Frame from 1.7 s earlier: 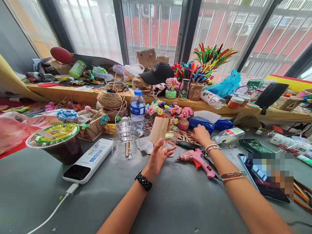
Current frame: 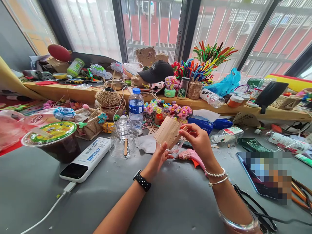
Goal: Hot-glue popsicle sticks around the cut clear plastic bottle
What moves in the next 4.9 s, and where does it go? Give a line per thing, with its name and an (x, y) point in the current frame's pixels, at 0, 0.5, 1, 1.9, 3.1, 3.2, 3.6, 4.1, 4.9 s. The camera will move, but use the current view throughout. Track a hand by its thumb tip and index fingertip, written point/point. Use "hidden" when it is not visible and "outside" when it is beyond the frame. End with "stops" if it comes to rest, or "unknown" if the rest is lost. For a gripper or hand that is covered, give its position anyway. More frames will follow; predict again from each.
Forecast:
right hand: (181, 132)/(181, 129) (180, 132)/(181, 133) (179, 132)/(180, 129) (180, 133)/(182, 123) (183, 131)/(184, 125) (183, 130)/(184, 126) (185, 129)/(186, 125) (185, 130)/(185, 126) (177, 134)/(180, 124)

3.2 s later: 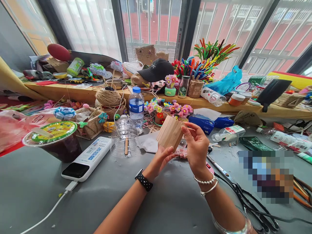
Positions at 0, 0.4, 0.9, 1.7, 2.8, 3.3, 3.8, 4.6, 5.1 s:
wooden popsicle stick: (179, 138) (180, 139) (180, 138) (177, 137) (179, 137) (176, 140) (168, 142) (160, 143) (163, 144)
right hand: (184, 129)/(185, 125) (186, 128)/(187, 124) (186, 128)/(185, 125) (178, 133)/(181, 123) (178, 133)/(181, 123) (178, 133)/(180, 125) (171, 139)/(172, 137) (165, 146)/(162, 137) (164, 147)/(163, 147)

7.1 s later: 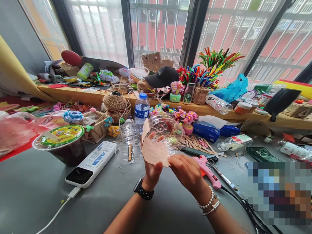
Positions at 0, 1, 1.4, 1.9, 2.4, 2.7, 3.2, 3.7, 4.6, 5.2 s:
cut clear plastic bottle partly covered with popsicle sticks: (161, 139) (160, 139) (161, 139) (160, 138) (162, 138) (167, 137) (170, 136) stops
wooden popsicle stick: (167, 157) (167, 157) (167, 157) (168, 156) (168, 155) (171, 151) (176, 145) (178, 145) (175, 145) (175, 146)
left hand: (160, 162)/(153, 136) (160, 163)/(155, 136) (160, 163)/(148, 135) (162, 161)/(141, 136) (162, 156)/(144, 135) (164, 147)/(153, 136) (166, 146)/(155, 133) (172, 151)/(156, 130) (164, 144)/(157, 133) (164, 146)/(155, 133)
right hand: (171, 166)/(167, 163) (172, 166)/(168, 164) (172, 164)/(167, 163) (172, 163)/(168, 163) (172, 161)/(169, 161) (171, 156)/(170, 154) (184, 142)/(183, 143) (186, 140)/(187, 144) (184, 141)/(185, 146) (183, 143)/(184, 148)

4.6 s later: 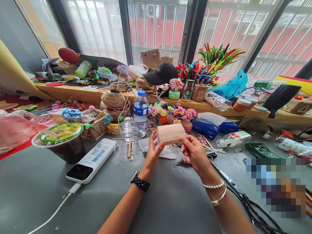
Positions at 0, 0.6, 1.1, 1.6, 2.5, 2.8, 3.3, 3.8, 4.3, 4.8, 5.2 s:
cut clear plastic bottle partly covered with popsicle sticks: (170, 134) (170, 133) (173, 135) (173, 136) (173, 137) (175, 137) (175, 137) (166, 139) (167, 142) stops
wooden popsicle stick: (173, 142) (173, 142) (180, 141) (180, 143) (181, 144) (183, 143) (183, 144) (175, 148) (167, 150) (175, 145) (175, 143)
left hand: (163, 141)/(156, 130) (163, 142)/(154, 130) (170, 147)/(158, 132) (170, 146)/(158, 133) (174, 149)/(162, 135) (175, 150)/(162, 134) (176, 152)/(162, 135) (170, 147)/(157, 134) (172, 152)/(158, 130) (172, 150)/(174, 145) (169, 149)/(171, 147)
right hand: (182, 138)/(183, 142) (182, 139)/(183, 145) (187, 137)/(186, 140) (189, 136)/(187, 136) (188, 136)/(188, 132) (191, 136)/(191, 129) (191, 135)/(190, 129) (181, 140)/(179, 135) (172, 147)/(168, 146) (182, 139)/(181, 138) (185, 138)/(183, 137)

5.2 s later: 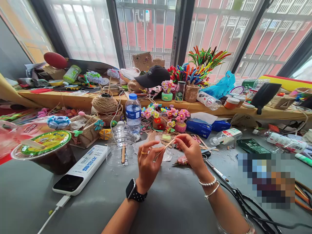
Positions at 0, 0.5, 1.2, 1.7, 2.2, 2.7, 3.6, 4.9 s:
wooden popsicle stick: (168, 145) (178, 153) (180, 174) (179, 173) (178, 168) (177, 164) stops
pink hot glue gun: (184, 161) (184, 161) (195, 160) (201, 152) (205, 151) (206, 151) (203, 155) (198, 157)
left hand: (163, 151)/(164, 149) (171, 160)/(174, 158) (182, 175)/(178, 175) (177, 175)/(176, 173) (176, 171)/(172, 170) (173, 167)/(171, 165) (174, 167)/(172, 165) (177, 171)/(171, 167)
right hand: (177, 139)/(176, 139) (196, 153)/(197, 155) (195, 164)/(199, 161) (198, 158)/(207, 156) (202, 156)/(212, 154) (204, 156)/(212, 154) (200, 161)/(206, 163) (201, 164)/(202, 163)

